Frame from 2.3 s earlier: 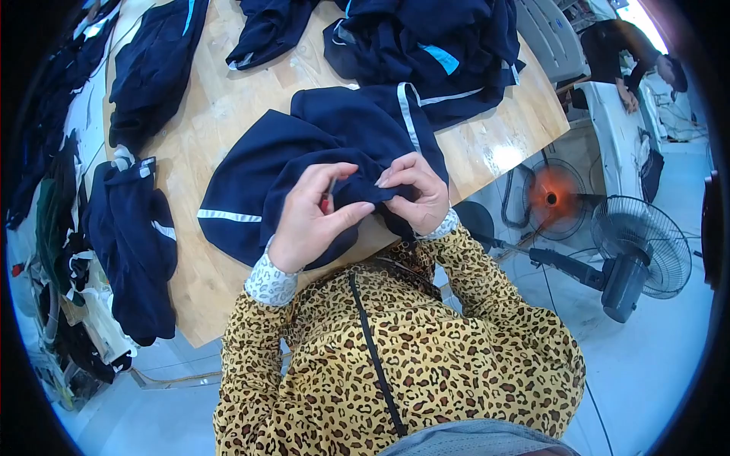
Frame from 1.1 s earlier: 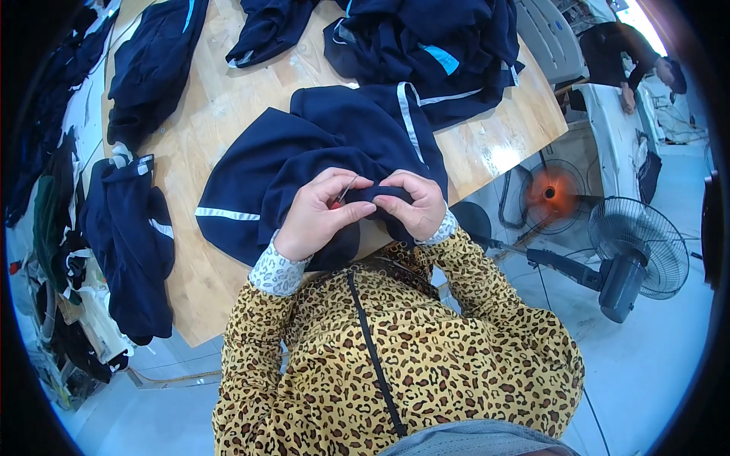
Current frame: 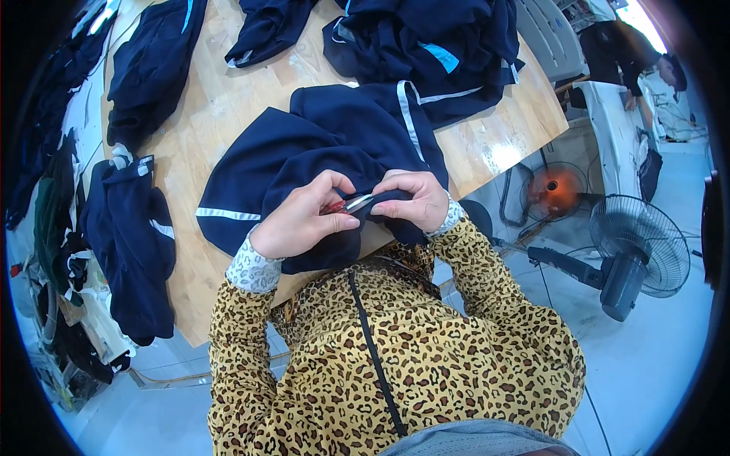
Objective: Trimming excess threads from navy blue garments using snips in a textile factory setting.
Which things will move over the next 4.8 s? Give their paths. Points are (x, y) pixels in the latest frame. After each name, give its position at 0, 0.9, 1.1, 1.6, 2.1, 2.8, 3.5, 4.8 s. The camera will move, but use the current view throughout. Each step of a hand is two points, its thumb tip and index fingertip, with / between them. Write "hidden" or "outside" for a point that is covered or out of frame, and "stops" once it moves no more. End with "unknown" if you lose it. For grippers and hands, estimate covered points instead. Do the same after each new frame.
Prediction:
red-handled thread snips: (348, 205) (351, 205) (350, 201) (350, 189) (329, 190) (323, 189) (335, 188) (351, 183)
left hand: (355, 220)/(347, 197) (358, 218)/(349, 193) (357, 215)/(348, 191) (358, 201)/(351, 178) (347, 201)/(350, 187) (350, 188)/(354, 192) (360, 193)/(361, 199) (367, 193)/(361, 188)
right hand: (377, 210)/(373, 198) (377, 211)/(374, 199) (376, 211)/(372, 199) (373, 211)/(370, 199) (387, 194)/(380, 185) (388, 192)/(378, 190) (379, 201)/(369, 196) (374, 204)/(369, 198)

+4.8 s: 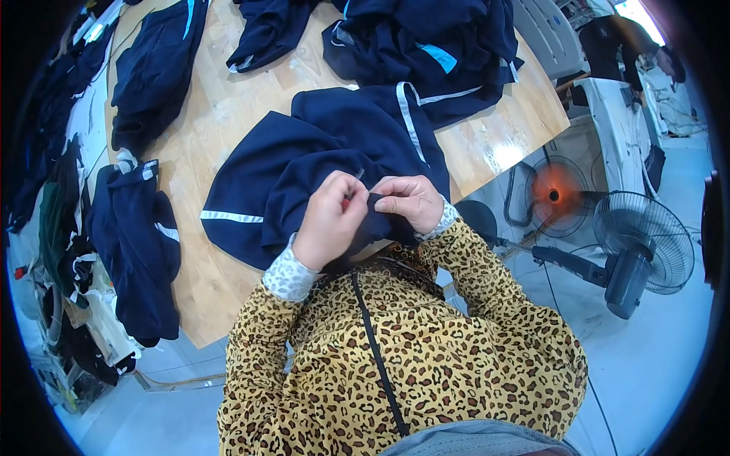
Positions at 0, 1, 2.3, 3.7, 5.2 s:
red-handled thread snips: (352, 185) (359, 205) (355, 208) (347, 192) (338, 185)
left hand: (369, 194)/(362, 189) (361, 204)/(359, 196) (362, 229)/(353, 192) (366, 176)/(359, 174) (366, 197)/(359, 194)
right hand: (376, 205)/(371, 198) (380, 200)/(369, 197) (389, 198)/(375, 196) (387, 189)/(375, 194) (378, 213)/(372, 205)

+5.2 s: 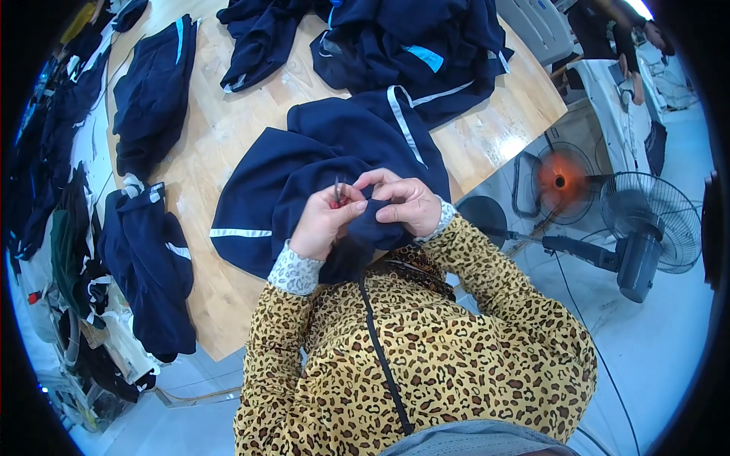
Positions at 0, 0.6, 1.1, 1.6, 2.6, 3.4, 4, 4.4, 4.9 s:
navy pants with white stripes: (333, 162) (332, 164) (331, 164) (330, 164) (331, 163) (330, 164) (328, 162) (258, 106) (203, 167)
red-handled thread snips: (338, 194) (337, 195) (342, 194) (342, 193) (334, 203) (330, 212) (236, 242) (146, 274) (50, 315)
left hand: (365, 203)/(359, 201) (365, 202)/(364, 203) (370, 202)/(368, 205) (368, 198)/(367, 203) (366, 200)/(367, 183) (360, 235)/(358, 193) (274, 215)/(263, 215) (188, 321)/(177, 321) (62, 269)/(49, 269)
right hand: (377, 218)/(371, 211) (377, 216)/(375, 208) (381, 222)/(379, 210) (383, 217)/(378, 209) (388, 206)/(382, 203) (393, 233)/(381, 192) (390, 214)/(381, 195) (475, 162)/(482, 150) (538, 52)/(550, 23)

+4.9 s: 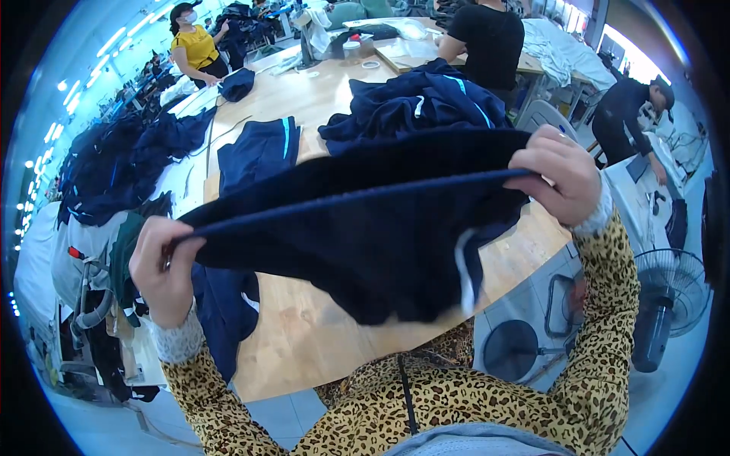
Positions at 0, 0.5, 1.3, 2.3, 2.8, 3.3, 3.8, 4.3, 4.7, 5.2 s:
navy pants with white stripes: (371, 228) (362, 239) (362, 238) (360, 244) (359, 244) (359, 241) (359, 239) (362, 239) stops
red-handled thread snips: (167, 260) (326, 331) (335, 332) (339, 331) (338, 329) (338, 330) (339, 330) (339, 331) (329, 324) (326, 322)
left hand: (201, 243)/(195, 234) (333, 327)/(331, 319) (335, 333)/(333, 320) (339, 330)/(335, 318) (337, 329)/(334, 319) (338, 330)/(335, 319) (339, 331)/(337, 320) (342, 332)/(338, 319) (340, 325)/(323, 315) (338, 316)/(338, 311)
right hand: (511, 191)/(514, 175) (451, 350)/(433, 331) outside outside (601, 449)/outside (588, 446)/outside (573, 435)/(541, 453) (544, 399)/(529, 413) (417, 329)/(425, 333) (411, 292)/(408, 303)

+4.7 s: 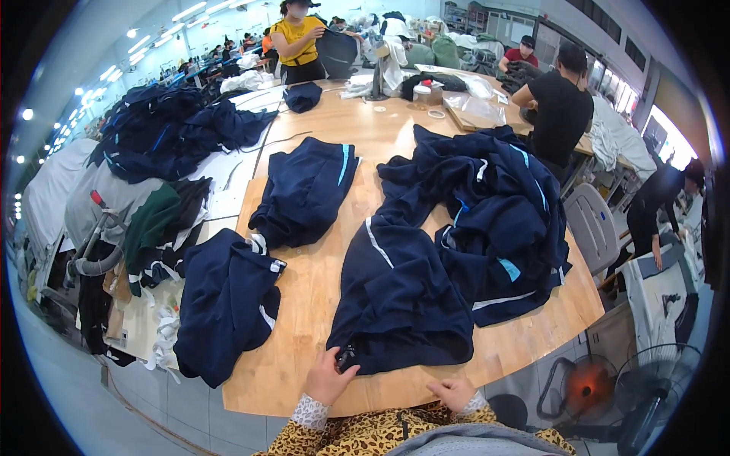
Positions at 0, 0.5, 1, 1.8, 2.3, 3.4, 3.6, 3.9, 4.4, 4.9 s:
navy pants with white stripes: (397, 291) (400, 289) (401, 289) (399, 295) (401, 293) (411, 299) (410, 299) (411, 296) (412, 298) (412, 303)
red-handled thread snips: (341, 361) (340, 360) (322, 355) (321, 360) (318, 360) (366, 385) (390, 359) (383, 360) (376, 359) (382, 357)
left hand: (352, 366)/(337, 351) (354, 357)/(355, 352) (314, 333)/(325, 327) (313, 337)/(323, 330) (311, 340)/(320, 333) (383, 370)/(383, 355) (398, 363)/(403, 342) (396, 366)/(402, 347) (398, 363)/(396, 348) (403, 364)/(400, 363)
right hand: (427, 386)/(432, 391) (429, 350)/(422, 359) (491, 339)/(481, 337) (491, 339)/(482, 337) (495, 339)/(486, 337) (440, 343)/(429, 339) (440, 347)/(429, 343) (417, 374)/(422, 350) (421, 363)/(414, 348) (411, 372)/(409, 361)

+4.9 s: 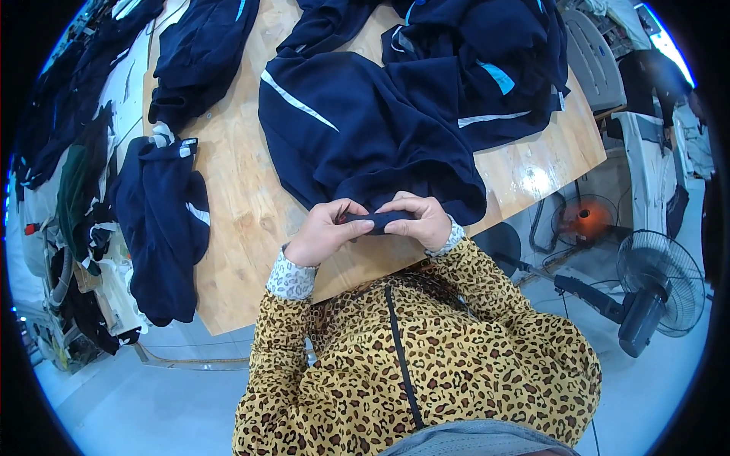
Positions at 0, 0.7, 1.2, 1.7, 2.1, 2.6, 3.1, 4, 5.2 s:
red-handled thread snips: (341, 218) hidden hidden hidden (336, 217) (359, 230) (367, 232) hidden (359, 201)
left hand: (371, 223)/(368, 218) (373, 220)/(374, 213) (371, 210)/(368, 211) (378, 211)/(372, 208) (356, 223)/(344, 185) (372, 250)/(353, 183) (378, 250)/(364, 185) (380, 240)/(385, 234) (376, 205)/(376, 201)

